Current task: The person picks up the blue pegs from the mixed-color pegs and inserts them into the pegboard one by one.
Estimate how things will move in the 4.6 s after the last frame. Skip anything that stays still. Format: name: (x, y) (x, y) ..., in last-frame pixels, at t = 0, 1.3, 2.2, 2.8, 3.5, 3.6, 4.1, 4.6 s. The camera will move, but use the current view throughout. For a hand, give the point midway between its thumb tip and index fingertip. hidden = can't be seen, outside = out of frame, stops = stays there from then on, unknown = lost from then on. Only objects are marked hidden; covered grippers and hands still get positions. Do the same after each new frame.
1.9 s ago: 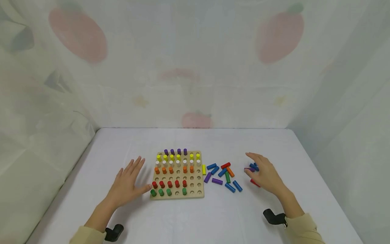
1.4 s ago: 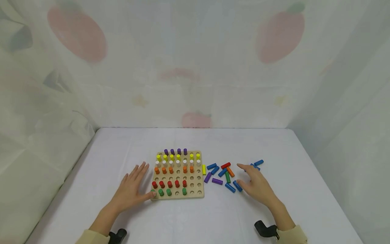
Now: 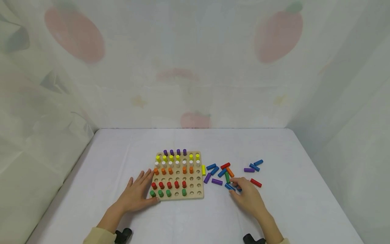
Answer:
blue peg: (230, 187) (228, 189) (223, 181) (215, 173) (205, 168) (202, 167) (194, 168) (186, 171)
right hand: (226, 187) (222, 190) (218, 183) (209, 175) (199, 170) (197, 169) (188, 169) (180, 172)

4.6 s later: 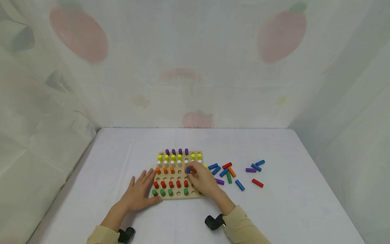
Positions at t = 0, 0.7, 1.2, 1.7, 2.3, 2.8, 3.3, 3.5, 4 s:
blue peg: (188, 170) (179, 171) (173, 171) (165, 172) (159, 175) (158, 175) (158, 176) stops
right hand: (182, 171) (172, 172) (165, 173) (159, 174) (151, 175) stops

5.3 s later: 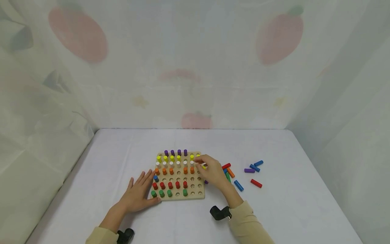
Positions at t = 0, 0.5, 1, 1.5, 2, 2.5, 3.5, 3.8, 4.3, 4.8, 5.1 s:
blue peg: hidden (213, 167) (213, 167) (212, 166) (211, 165) (211, 165) (211, 163) (209, 162) (202, 159) (192, 162) (187, 164)
right hand: (190, 164) (203, 161) (204, 165) (205, 167) (205, 166) (205, 166) (204, 165) (203, 163) (197, 159) (186, 164) (181, 166)

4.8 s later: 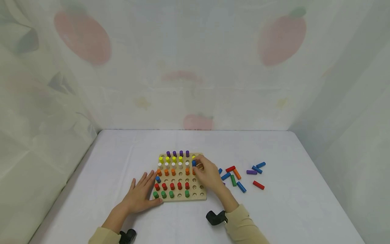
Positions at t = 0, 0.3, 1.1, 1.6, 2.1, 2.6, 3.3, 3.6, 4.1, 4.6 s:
blue peg: (194, 163) (189, 165) (175, 173) (171, 175) (167, 176) (166, 177) stops
right hand: (188, 165) (183, 167) (169, 174) (164, 178) (161, 177) (160, 177) (159, 178) (159, 178) (161, 177) (174, 175)

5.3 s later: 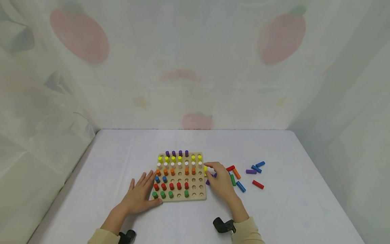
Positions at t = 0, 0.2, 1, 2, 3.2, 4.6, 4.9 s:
blue peg: (215, 175) (215, 175) (215, 175) (217, 172) (216, 169) (204, 164) (200, 166)
right hand: (200, 169) (206, 168) (211, 172) (210, 173) (210, 171) (198, 165) (194, 167)

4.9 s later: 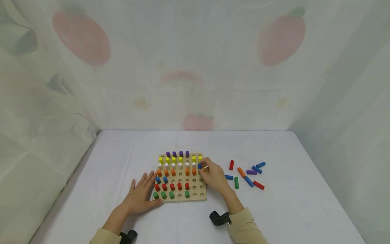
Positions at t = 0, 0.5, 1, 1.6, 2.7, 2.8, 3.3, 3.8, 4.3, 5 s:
blue peg: (200, 166) (192, 168) (183, 173) (178, 175) (174, 176) (174, 176) (173, 177) stops
right hand: (195, 168) (185, 170) (177, 175) (171, 178) (168, 178) (168, 178) (167, 179) (168, 178) (167, 178) (180, 176)

